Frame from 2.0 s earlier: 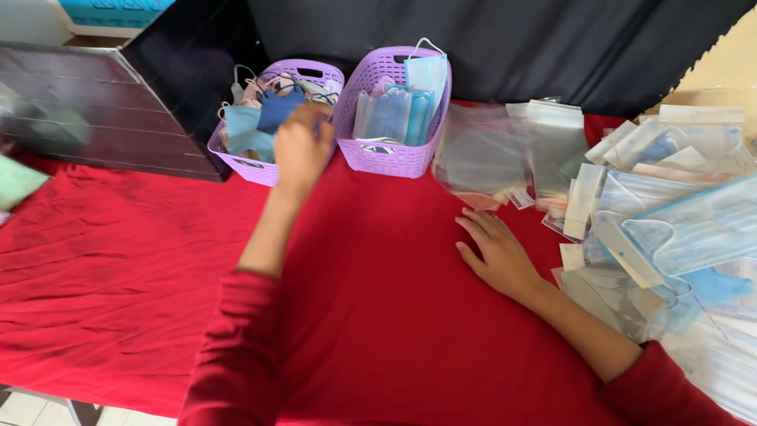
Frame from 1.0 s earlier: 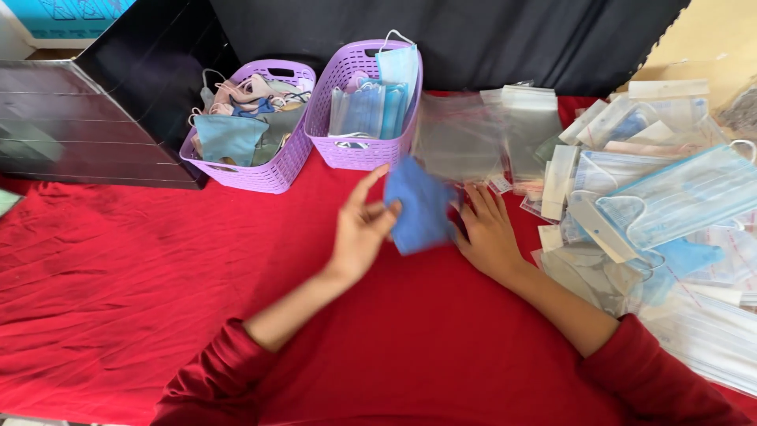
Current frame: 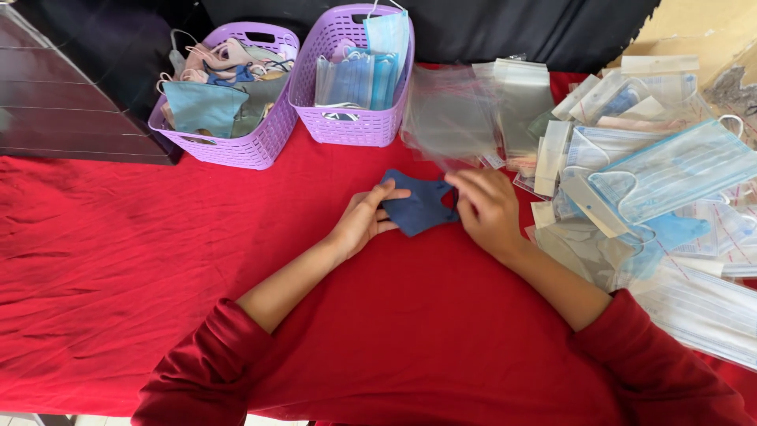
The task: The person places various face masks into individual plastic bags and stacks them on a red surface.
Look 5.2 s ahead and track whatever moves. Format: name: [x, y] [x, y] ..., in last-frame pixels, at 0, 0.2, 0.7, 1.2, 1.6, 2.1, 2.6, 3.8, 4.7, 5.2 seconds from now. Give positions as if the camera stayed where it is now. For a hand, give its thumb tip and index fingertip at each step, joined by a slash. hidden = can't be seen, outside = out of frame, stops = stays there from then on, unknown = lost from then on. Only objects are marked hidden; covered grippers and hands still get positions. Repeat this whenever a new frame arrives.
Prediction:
dark blue face mask: [418, 204] [415, 191] [418, 181] [412, 181] [416, 183] [417, 184] [419, 185] [421, 184] [437, 174] [432, 177]
clear plastic bag: [447, 136] [435, 193] [417, 197] [414, 195] [421, 198] [415, 204] [414, 196] [417, 198] [413, 212] [405, 222]
left hand: [392, 181]/[411, 192] [393, 173]/[411, 189] [390, 195]/[402, 187] [382, 186]/[394, 186] [387, 186]/[396, 189] [397, 191]/[409, 193] [391, 183]/[404, 183] [399, 189]/[410, 186] [406, 190]/[399, 150] [399, 188]/[399, 178]
right hand: [465, 191]/[448, 178] [430, 238]/[412, 233] [490, 171]/[484, 149] [464, 174]/[447, 169] [446, 196]/[448, 185] [449, 196]/[436, 180] [452, 192]/[442, 186] [445, 204]/[444, 201] [453, 188]/[452, 179] [453, 188]/[451, 178]

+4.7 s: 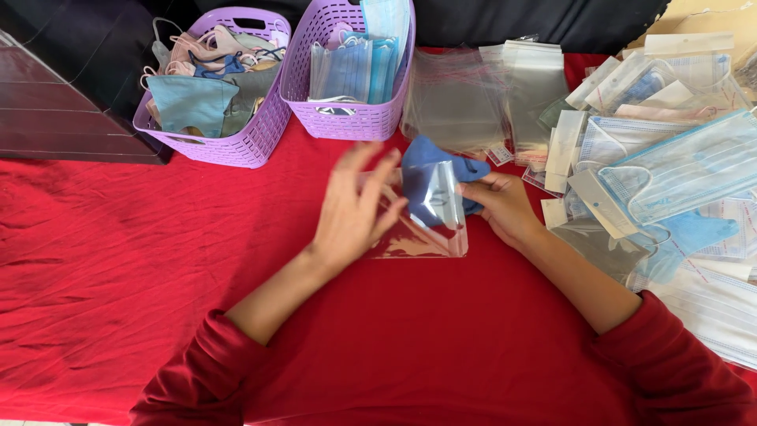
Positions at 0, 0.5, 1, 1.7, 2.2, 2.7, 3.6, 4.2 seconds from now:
dark blue face mask: [438, 181] [435, 181] [436, 180] [429, 193] [480, 140] [436, 189] [448, 189] [451, 199]
clear plastic bag: [414, 213] [405, 226] [385, 203] [410, 218] [385, 243] [379, 248] [400, 229] [413, 232]
left hand: [405, 194]/[396, 153] [398, 193]/[398, 181] [375, 169]/[377, 155] [417, 201]/[394, 145] [395, 203]/[394, 193] [393, 199]/[394, 181] [416, 178]/[417, 164] [427, 187]/[432, 166]
right hand: [457, 187]/[455, 177] [457, 186]/[454, 175] [456, 187]/[453, 174] [447, 199]/[441, 186] [503, 160]/[503, 145] [466, 192]/[460, 176] [470, 182]/[467, 173] [481, 186]/[466, 173]

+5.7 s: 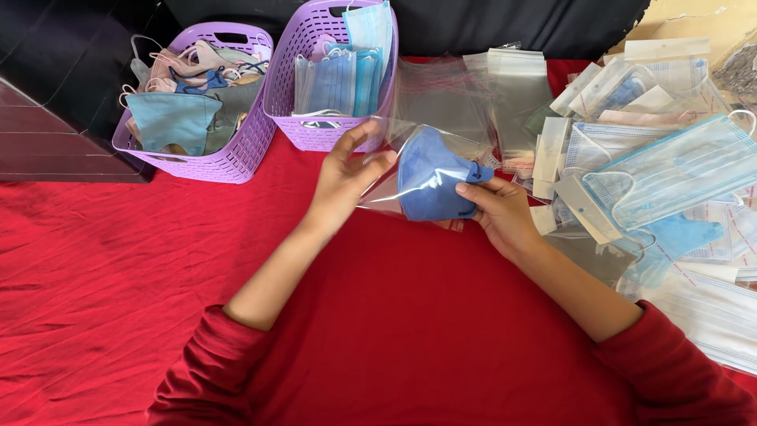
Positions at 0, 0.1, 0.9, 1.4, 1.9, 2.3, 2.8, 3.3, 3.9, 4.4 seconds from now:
dark blue face mask: [436, 176] [438, 180] [428, 196] [428, 202] [431, 199] [431, 199] [417, 188] [471, 202] [660, 206] [660, 206]
clear plastic bag: [423, 173] [424, 180] [430, 195] [428, 202] [435, 197] [436, 198] [426, 191] [477, 196] [668, 206] [668, 206]
left hand: [394, 157]/[375, 122] [399, 161]/[378, 125] [420, 205]/[421, 193] [421, 202]/[422, 190] [426, 204]/[429, 192] [423, 207]/[422, 190] [408, 188]/[407, 181] [438, 209]/[439, 181] [446, 252]/[461, 227] [269, 85]/[271, 92]
right hand: [460, 188]/[460, 175] [465, 188]/[465, 174] [443, 193]/[447, 179] [444, 200]/[449, 194] [448, 200]/[452, 193] [446, 193]/[450, 184] [470, 177]/[465, 164] [517, 157]/[509, 133] [647, 117]/[668, 76] [422, 236]/[413, 207]

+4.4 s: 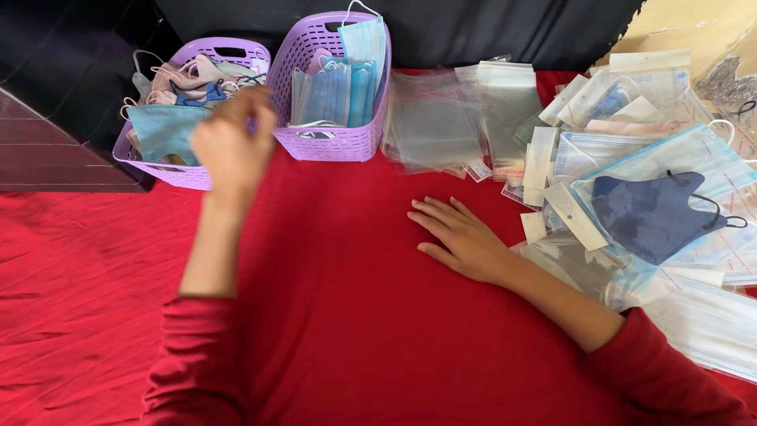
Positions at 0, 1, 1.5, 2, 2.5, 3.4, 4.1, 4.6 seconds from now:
light blue face mask: [166, 131] [188, 134] [191, 122] [370, 166] [424, 241] [406, 216] [426, 223] [451, 201]
clear plastic bag: hidden hidden hidden hidden [439, 134] [393, 220] [410, 224] [388, 205]
left hand: [267, 99]/[269, 107] [200, 137]/[164, 114] [170, 114]/[151, 96] [353, 157]/[344, 121] [400, 214]/[417, 210] [379, 193]/[398, 188] [399, 211]/[408, 209] [374, 187]/[388, 175]
right hand: [418, 246]/[409, 216] [419, 245]/[408, 213] [422, 245]/[410, 214] [435, 217]/[436, 191] [467, 194]/[460, 181] [453, 199]/[451, 180] [451, 205]/[445, 193] [472, 184]/[469, 170]

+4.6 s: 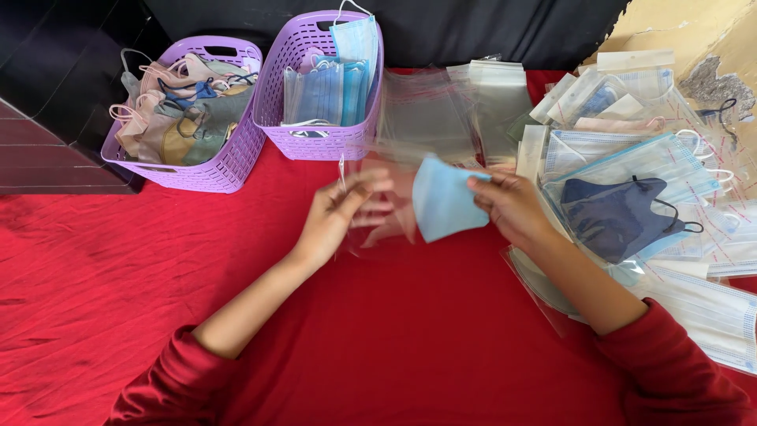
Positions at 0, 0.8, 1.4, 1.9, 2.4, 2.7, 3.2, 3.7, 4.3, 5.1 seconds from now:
light blue face mask: [447, 199] [432, 247] [477, 170] [450, 189] [434, 232] [445, 242] [422, 236] [428, 207] [419, 221] [417, 205]
clear plastic bag: [384, 204] [394, 283] [408, 262] [400, 255] [397, 262] [410, 264] [397, 249] [413, 205] [428, 218] [427, 205]
left hand: [371, 185]/[384, 173] [402, 252]/[401, 216] [395, 237]/[401, 214] [397, 223]/[397, 198] [397, 217]/[400, 204] [397, 215]/[403, 205] [373, 180]/[379, 162] [397, 206]/[401, 196] [422, 236]/[426, 226] [400, 199]/[399, 179]
right hand: [467, 182]/[464, 169] [436, 217]/[425, 209] [525, 151]/[521, 136] [487, 175]/[481, 163] [457, 208]/[445, 197] [462, 203]/[444, 195] [445, 207]/[437, 196] [457, 192]/[456, 176] [444, 202]/[442, 184] [477, 173]/[489, 136]

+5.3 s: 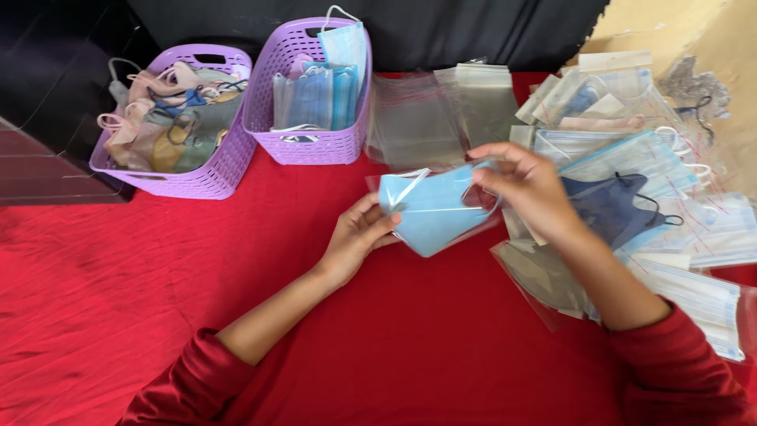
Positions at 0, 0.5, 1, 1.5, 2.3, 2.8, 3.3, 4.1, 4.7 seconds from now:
light blue face mask: [432, 209] [614, 210] stops
grey face mask: [213, 122] [213, 122] [213, 122] [222, 112] [239, 81] [417, 234] [406, 228] [422, 211] [430, 201]
clear plastic bag: [435, 209] [619, 205] stops
clear plastic bag: hidden hidden hidden hidden hidden hidden [416, 122] [415, 246] [398, 231]
left hand: [401, 217]/[401, 192] [430, 267]/[427, 228] [387, 204]/[390, 180] [218, 129]/[228, 120] [244, 109]/[247, 104] [419, 191]/[406, 194] [405, 137]/[409, 138] [382, 230]/[395, 230] [395, 197]/[397, 183]
right hand: [475, 174]/[473, 150] [702, 134]/[722, 97] [408, 241]/[397, 211] [404, 250]/[396, 224] [405, 247]/[396, 224] [433, 212]/[424, 209] [428, 217]/[418, 210] [446, 201]/[439, 191] [452, 191]/[451, 183]

